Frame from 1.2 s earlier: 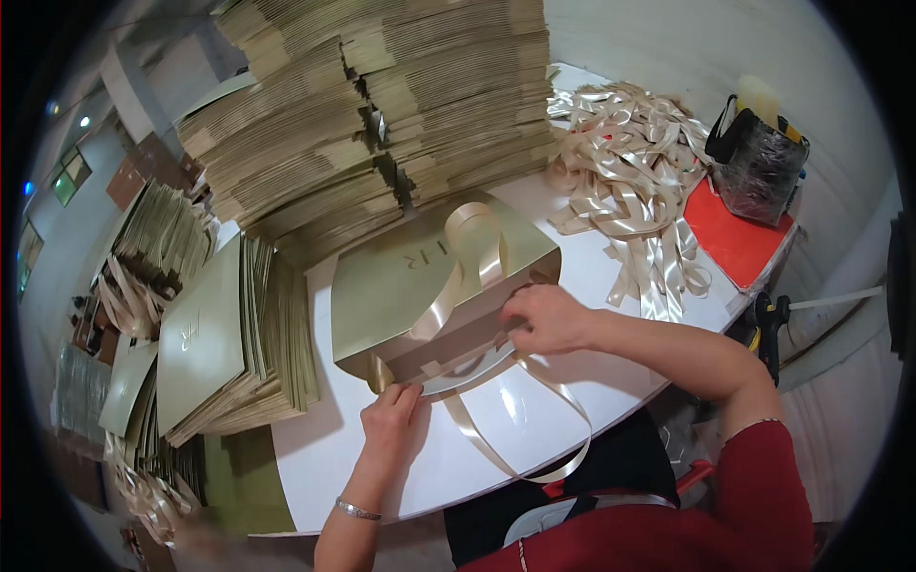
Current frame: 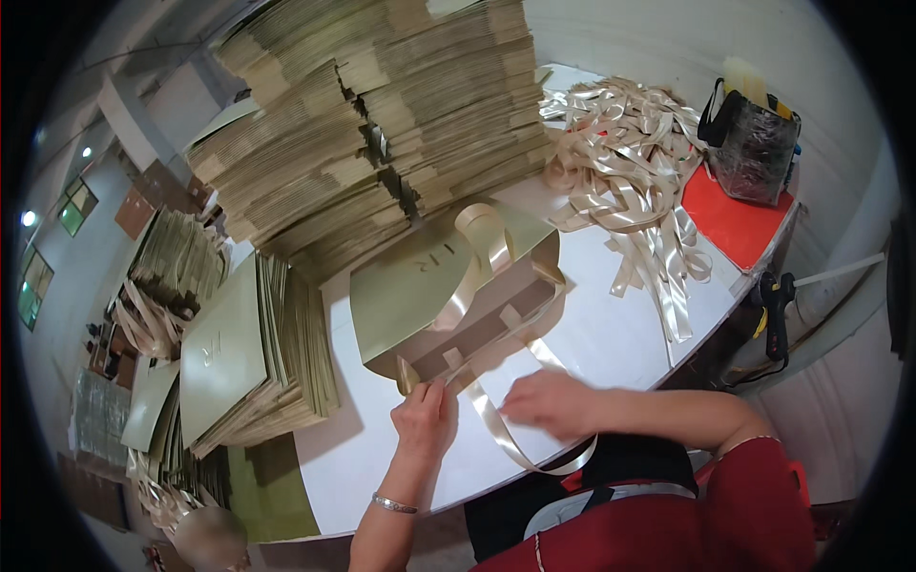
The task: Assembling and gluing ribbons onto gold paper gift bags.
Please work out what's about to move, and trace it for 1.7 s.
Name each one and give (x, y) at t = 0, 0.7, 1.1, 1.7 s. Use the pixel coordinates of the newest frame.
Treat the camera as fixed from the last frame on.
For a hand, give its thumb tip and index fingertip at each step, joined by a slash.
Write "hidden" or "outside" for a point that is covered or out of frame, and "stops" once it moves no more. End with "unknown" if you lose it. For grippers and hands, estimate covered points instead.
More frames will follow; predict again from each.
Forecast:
left hand: (446, 387)/(445, 381) (453, 389)/(461, 372) (457, 394)/(463, 379) (477, 411)/(465, 400)
right hand: (528, 421)/(508, 415) (561, 389)/(566, 384) (459, 354)/(454, 343) (553, 337)/(554, 325)

